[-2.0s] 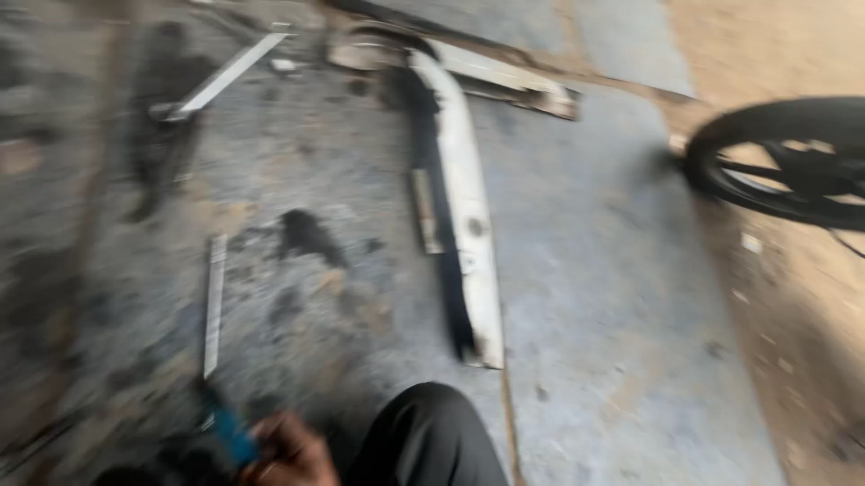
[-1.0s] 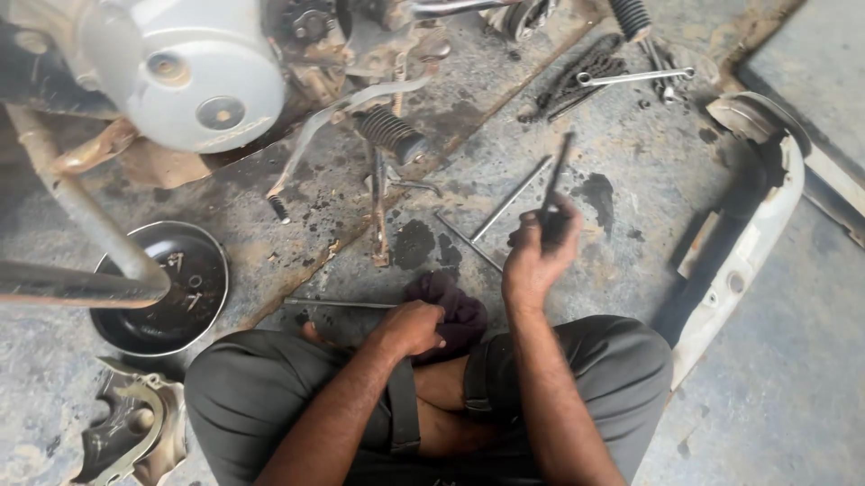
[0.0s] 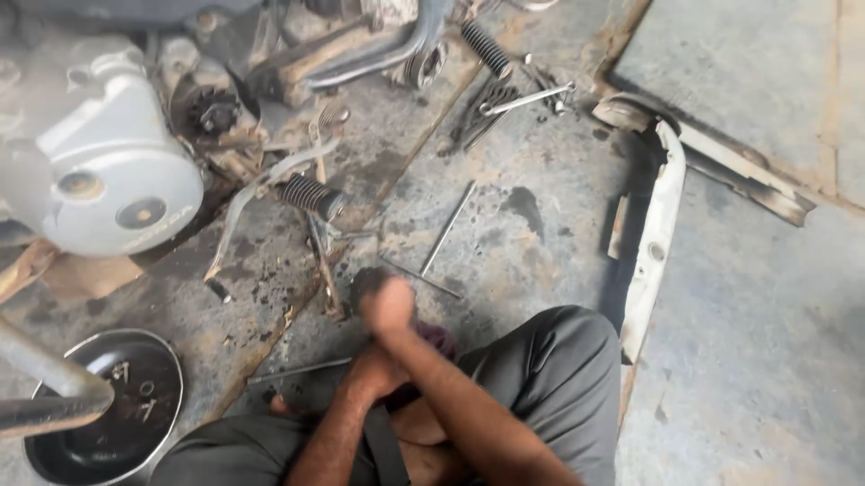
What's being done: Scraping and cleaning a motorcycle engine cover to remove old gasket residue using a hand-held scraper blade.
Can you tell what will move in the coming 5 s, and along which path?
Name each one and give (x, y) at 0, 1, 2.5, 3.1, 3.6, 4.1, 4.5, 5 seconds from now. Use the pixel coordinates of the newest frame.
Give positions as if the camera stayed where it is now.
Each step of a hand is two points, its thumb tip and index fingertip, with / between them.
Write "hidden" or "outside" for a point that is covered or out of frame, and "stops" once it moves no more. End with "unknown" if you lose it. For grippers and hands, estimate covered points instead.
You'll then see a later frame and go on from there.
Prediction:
blue hacksaw blade scraper: hidden (414, 330) (517, 318) (502, 316) (497, 297) (490, 291) (467, 293) (452, 300)
purple rag: (426, 343) (390, 328) (353, 269) (347, 383) (398, 332) (357, 340) (350, 359) (350, 359)
left hand: (418, 364)/(412, 346) (377, 305)/(362, 288) (302, 289)/(267, 224) (293, 339)/(278, 319) (394, 343)/(385, 319) (397, 325)/(388, 300) (367, 439)/(364, 417) outside
right hand: (364, 295)/(371, 293) (430, 349)/(430, 351) (489, 342)/(488, 333) (487, 332)/(483, 332) (483, 316)/(480, 315) (478, 312)/(470, 304) (470, 321)/(459, 299) (460, 328)/(450, 313)

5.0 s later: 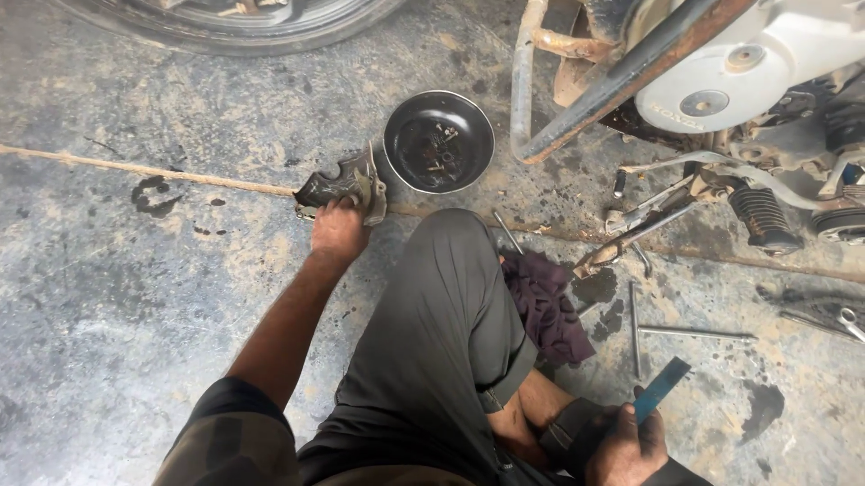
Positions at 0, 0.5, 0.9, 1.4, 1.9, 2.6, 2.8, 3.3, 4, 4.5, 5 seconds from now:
blue hacksaw blade scraper: (655, 393) (654, 399) (650, 395) (654, 393) (652, 388) (656, 393) (655, 393) (638, 390) (623, 373) (699, 406) (712, 429)
metal engine sprocket cover: (343, 190) (343, 190) (343, 190) (343, 190) (343, 190) (343, 190) (346, 194) (355, 176) (480, 254) (616, 330) (647, 349)
small curved metal guide plate: (350, 214) (350, 214) (350, 214) (350, 214) (350, 209) (371, 260) (377, 274) (377, 274) hidden hidden hidden
left hand: (365, 226)/(362, 206) (371, 217)/(363, 210) (355, 190)/(355, 198) (396, 266)/(395, 250) (336, 219)/(337, 202) (383, 244)/(365, 228) (314, 192)/(293, 204) (327, 189)/(337, 186) (429, 271)/(454, 241) (556, 321)/(574, 316) (597, 324)/(602, 333)
right hand: (629, 411)/(634, 393) (628, 413)/(634, 395) (624, 412)/(628, 394) (628, 409)/(633, 394) (627, 404)/(620, 396) (630, 411)/(633, 395) (629, 410)/(632, 394) (618, 423)/(624, 400) (668, 396)/(670, 379) (735, 429)/(736, 424) (730, 441)/(730, 439)

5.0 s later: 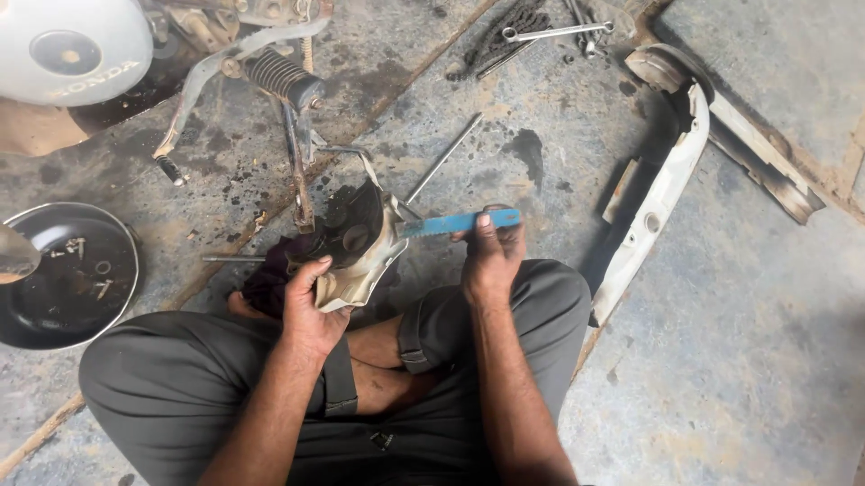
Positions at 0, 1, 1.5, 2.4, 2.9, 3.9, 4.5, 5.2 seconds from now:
blue hacksaw blade scraper: (457, 224) (391, 255) (389, 282) (386, 287) (392, 293) (419, 268) (417, 257) (392, 258)
metal engine sprocket cover: (354, 239) (336, 236) (322, 232) (313, 223) (312, 224) (325, 225) (311, 214) (320, 217)
left hand: (322, 259)/(344, 251) (311, 259)/(336, 256) (287, 256)/(329, 253) (280, 259)/(328, 248) (282, 259)/(322, 241) (274, 261)/(324, 235) (282, 260)/(320, 231) (286, 257)/(325, 229)
right hand: (469, 219)/(475, 213) (412, 247)/(418, 243) (389, 282)/(395, 273) (383, 284)/(384, 276) (380, 292)/(383, 283) (425, 271)/(425, 261) (437, 246)/(442, 236) (415, 245)/(419, 235)

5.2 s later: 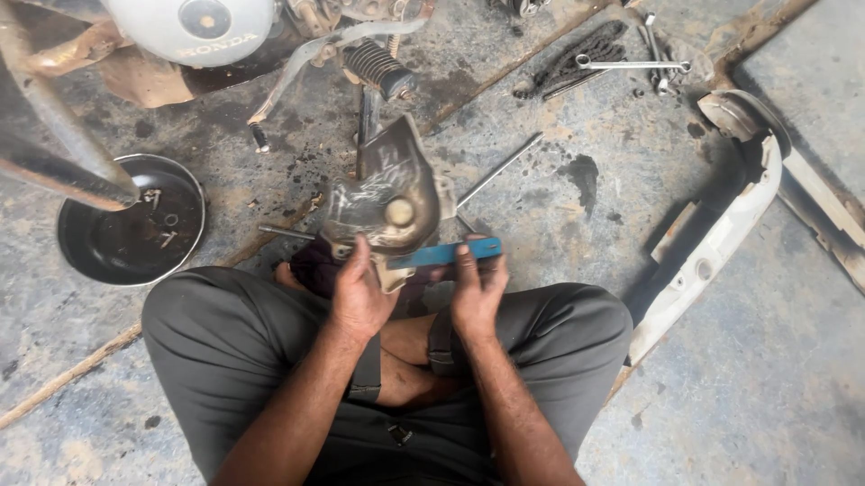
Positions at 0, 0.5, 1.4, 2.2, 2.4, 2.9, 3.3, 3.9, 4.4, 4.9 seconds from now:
blue hacksaw blade scraper: (445, 254) (444, 250) (431, 267) (437, 288) (439, 294) (436, 276) (435, 286) (431, 292) (419, 306) (417, 297)
metal engine sprocket cover: (388, 203) (379, 198) (374, 194) (392, 200) (386, 200) (394, 211) (382, 203) (382, 203) (384, 190) (384, 186)
left hand: (352, 234)/(387, 217) (345, 228)/(379, 208) (340, 229)/(373, 206) (342, 234)/(394, 219) (330, 233)/(389, 213) (317, 237)/(380, 216) (310, 233)/(373, 209) (311, 230)/(374, 205) (317, 224)/(378, 201) (320, 224)/(381, 204)
right hand: (469, 244)/(474, 236) (453, 249)/(457, 242) (446, 260)/(451, 252) (401, 276)/(402, 261) (402, 285)/(401, 270) (400, 279)/(397, 266) (395, 278)/(396, 267) (394, 278)/(388, 265) (413, 299)/(380, 277) (410, 285)/(384, 265)

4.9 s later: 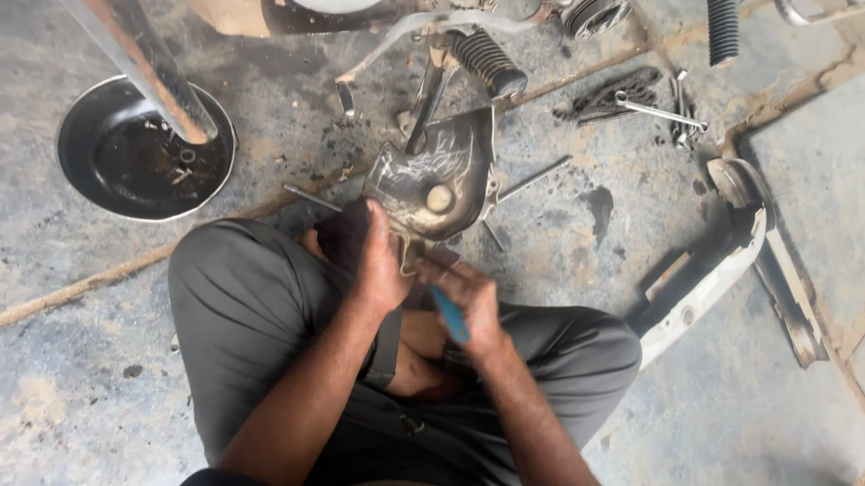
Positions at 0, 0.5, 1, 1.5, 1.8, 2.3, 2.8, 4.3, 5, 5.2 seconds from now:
blue hacksaw blade scraper: (445, 308) (434, 326) (440, 322) (469, 292) (485, 287) (461, 307) (458, 298) (541, 250) (513, 253) (496, 255)
metal engine sprocket cover: (432, 188) (427, 188) (426, 194) (433, 199) (433, 188) (417, 189) (418, 183) (471, 226) (489, 245) (483, 238)
left hand: (361, 212)/(419, 204) (355, 213)/(402, 194) (359, 215)/(403, 200) (368, 218)/(406, 199) (388, 229)/(402, 213) (390, 246)/(382, 221) (390, 247)/(386, 228) (438, 274)/(421, 214) (446, 284)/(439, 230) (443, 280)/(432, 223)
right hand: (437, 294)/(419, 268) (431, 296)/(409, 278) (435, 290)/(413, 280) (434, 288)/(429, 275) (454, 277)/(459, 265) (427, 277)/(439, 279) (428, 277)/(436, 278) (515, 237)/(516, 235) (483, 243)/(487, 243) (482, 245)/(482, 246)

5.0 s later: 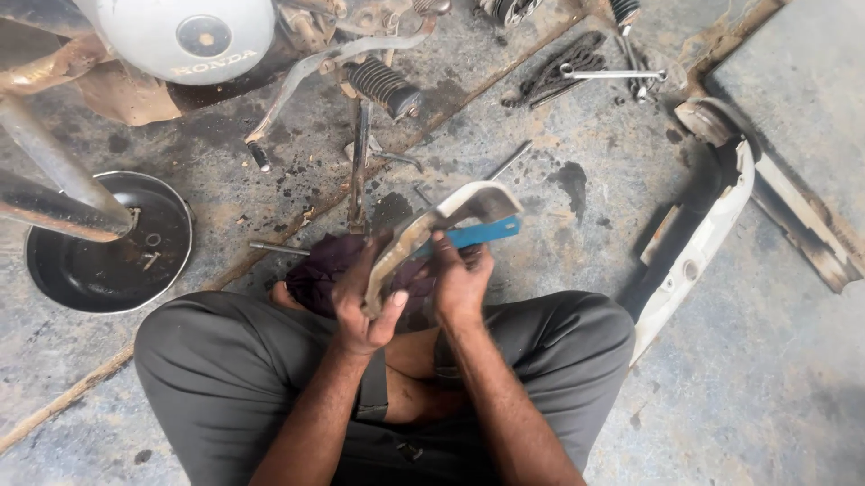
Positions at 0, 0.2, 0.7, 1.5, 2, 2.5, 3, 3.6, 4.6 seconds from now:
blue hacksaw blade scraper: (466, 238) (452, 244) (423, 326) (414, 342) (411, 351) (456, 342) (465, 348) (481, 259) (457, 261)
metal engine sprocket cover: (432, 238) (424, 232) (421, 225) (430, 239) (431, 242) (428, 234) (436, 236) (448, 243) (439, 241)
left hand: (398, 287)/(380, 236) (392, 285)/(370, 231) (387, 297)/(367, 229) (387, 322)/(361, 247) (385, 321)/(357, 249) (376, 305)/(360, 237) (380, 302)/(367, 235) (405, 310)/(382, 246) (397, 310)/(371, 243)
right hand: (434, 235)/(439, 234) (435, 238)/(436, 239) (412, 302)/(410, 281) (411, 338)/(409, 292) (411, 331)/(408, 291) (438, 330)/(425, 295) (446, 325)/(439, 295) (459, 256)/(461, 255) (450, 255)/(450, 253)

